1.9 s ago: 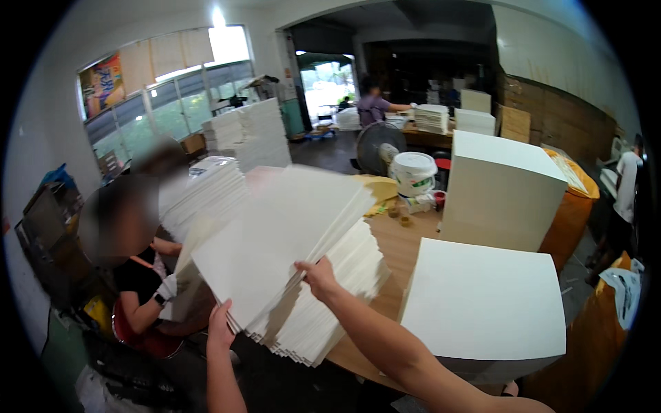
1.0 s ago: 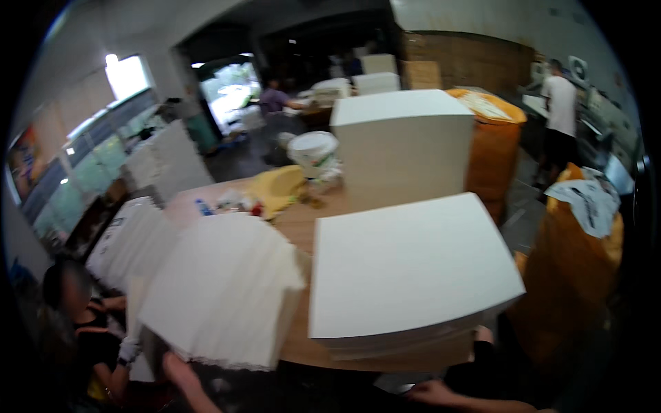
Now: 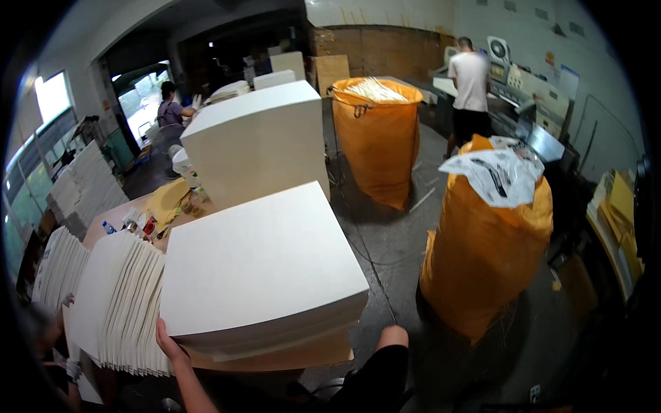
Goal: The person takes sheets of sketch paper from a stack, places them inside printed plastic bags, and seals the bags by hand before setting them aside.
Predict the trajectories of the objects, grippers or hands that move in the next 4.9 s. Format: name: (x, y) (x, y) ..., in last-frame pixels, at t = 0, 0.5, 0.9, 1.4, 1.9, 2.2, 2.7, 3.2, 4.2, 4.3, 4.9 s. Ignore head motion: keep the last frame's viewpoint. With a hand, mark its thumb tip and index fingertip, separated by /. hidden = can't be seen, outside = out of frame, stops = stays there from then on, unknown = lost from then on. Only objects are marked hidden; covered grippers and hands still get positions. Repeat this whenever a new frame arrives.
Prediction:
bundle of white sketch paper: (260, 263) (260, 263) (260, 263) (260, 263) (260, 263) (260, 263) (262, 266) (251, 262) stops
left hand: (158, 320)/(162, 311) (140, 307)/(164, 293) (151, 305)/(177, 295) (153, 327)/(163, 313) (163, 334)/(167, 321) (144, 324)/(143, 309) (297, 291)/(302, 285) (308, 304)/(303, 277) (307, 308)/(303, 279) (307, 308)/(303, 279) (304, 303)/(304, 272)
right hand: (399, 379)/(398, 383) (398, 282)/(382, 271) (371, 254)/(347, 250) (380, 267)/(363, 259) (369, 282)/(361, 266) (373, 282)/(365, 267) (362, 287)/(382, 295) (339, 258)/(347, 273) (341, 246)/(340, 262) (341, 246)/(341, 263) (352, 251)/(350, 270)

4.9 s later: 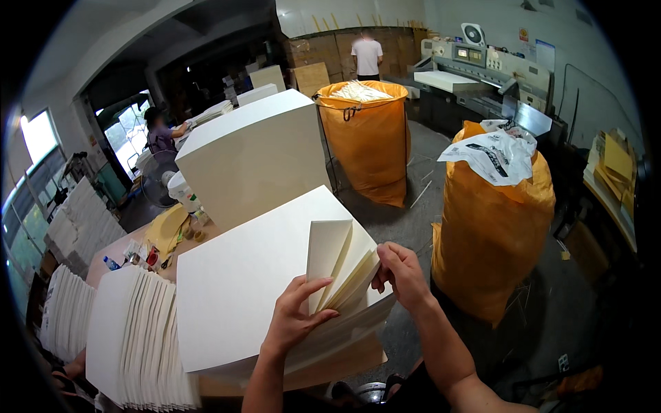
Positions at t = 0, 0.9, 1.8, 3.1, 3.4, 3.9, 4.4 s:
left hand: (337, 311)/(332, 279) (338, 307)/(331, 277) (340, 322)/(345, 287) (347, 310)/(341, 282) (344, 310)/(342, 281) (342, 307)/(345, 284) (335, 294)/(343, 278)
right hand: (379, 249)/(380, 269) (369, 251)/(376, 270) (352, 325)/(347, 308) (371, 249)/(378, 265) stops

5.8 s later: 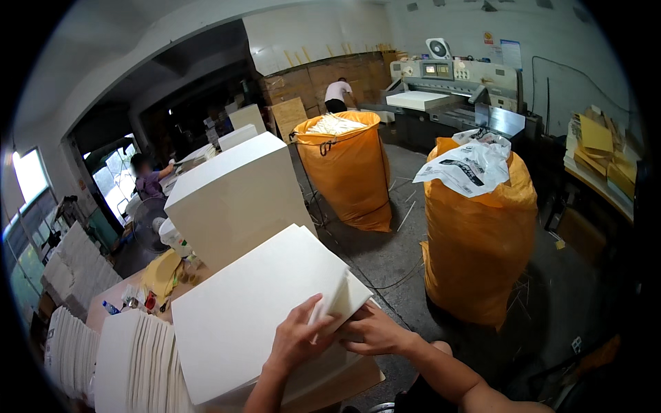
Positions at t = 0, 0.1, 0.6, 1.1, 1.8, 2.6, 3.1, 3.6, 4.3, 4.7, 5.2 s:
left hand: (335, 336)/(337, 314) (335, 336)/(342, 313) (334, 330)/(330, 307) (319, 318)/(332, 305) (337, 335)/(334, 312) (330, 328)/(334, 311) (328, 325)/(333, 309) (336, 332)/(336, 309) (336, 332)/(336, 311) (337, 333)/(342, 311) (233, 378)/(223, 364)
right hand: (345, 342)/(334, 324) (346, 344)/(334, 328) (374, 309)/(384, 309) (354, 285)/(364, 299) (349, 283)/(357, 298) (351, 281)/(359, 297) (354, 284)/(363, 300) (351, 283)/(361, 297) (351, 282)/(358, 297) (348, 338)/(345, 323) (342, 356)/(344, 329)

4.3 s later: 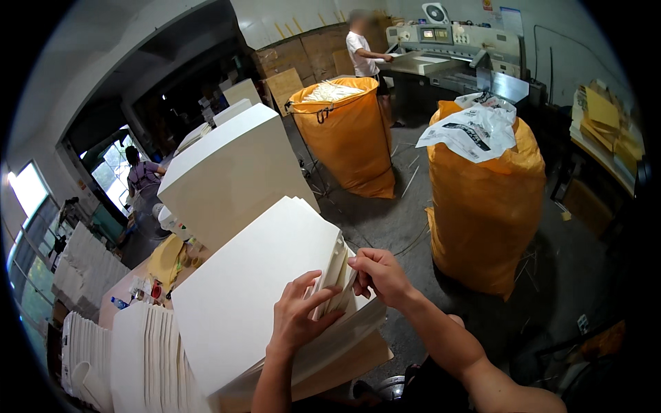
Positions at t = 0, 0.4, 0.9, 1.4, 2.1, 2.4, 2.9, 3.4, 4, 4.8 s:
bundle of white sketch paper: (256, 289) (258, 289) (264, 287) (272, 310) (257, 322) (164, 348) (134, 370) (134, 366) (130, 358) (130, 358)
left hand: (340, 312)/(337, 289) (341, 312)/(345, 289) (237, 364)/(226, 351) (248, 412)/(240, 408) (246, 403)/(237, 387) outside outside outside (322, 308)/(327, 292) (339, 315)/(328, 293)
right hand: (352, 257)/(361, 273) (353, 318)/(348, 301) (347, 338)/(348, 306) (365, 328)/(361, 291) (345, 295)/(337, 279) (211, 350)/(206, 320) (134, 364)/(137, 361) outside (392, 275)/(395, 281) (357, 258)/(364, 273)

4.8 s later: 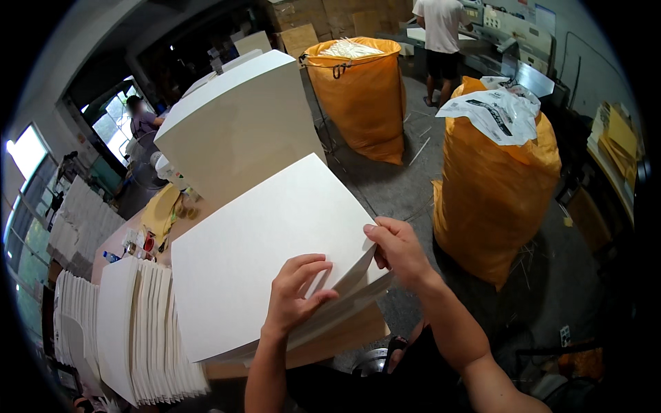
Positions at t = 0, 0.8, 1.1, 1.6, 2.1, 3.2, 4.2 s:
left hand: (338, 291)/(328, 264) (340, 295)/(334, 269) (334, 290)/(326, 266) (339, 295)/(331, 268) (339, 292)/(337, 267) (342, 282)/(336, 251) (348, 292)/(338, 260)
right hand: (365, 228)/(371, 246) (364, 225)/(371, 246) (363, 228)/(372, 248) (363, 222)/(372, 244) (363, 221)/(371, 242) (384, 273)/(388, 266) (365, 229)/(376, 246)

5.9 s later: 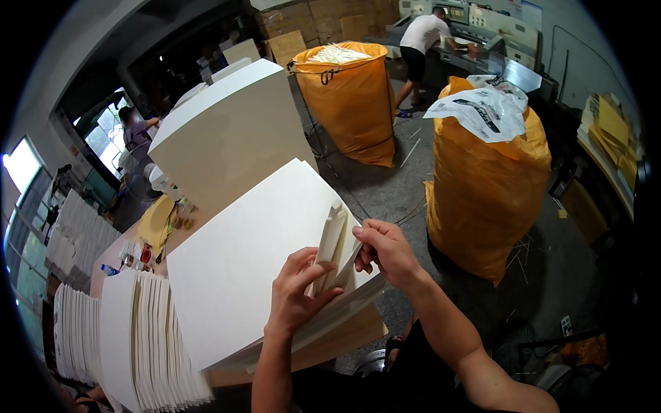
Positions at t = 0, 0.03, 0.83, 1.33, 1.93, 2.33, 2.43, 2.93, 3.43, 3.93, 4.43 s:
left hand: (340, 286)/(334, 266) (340, 288)/(334, 266) (341, 288)/(335, 263) (338, 294)/(349, 262) (338, 276)/(336, 247) (326, 271)/(340, 258) (327, 271)/(338, 259) (347, 289)/(338, 261) (333, 278)/(347, 258) (350, 292)/(344, 263) (347, 290)/(342, 263)
right hand: (356, 227)/(366, 245) (357, 227)/(365, 245) (365, 228)/(370, 245) (359, 296)/(351, 281) (381, 257)/(397, 261) (358, 241)/(369, 254) (357, 240)/(366, 255) (358, 235)/(362, 253) (367, 238)/(373, 258) stops

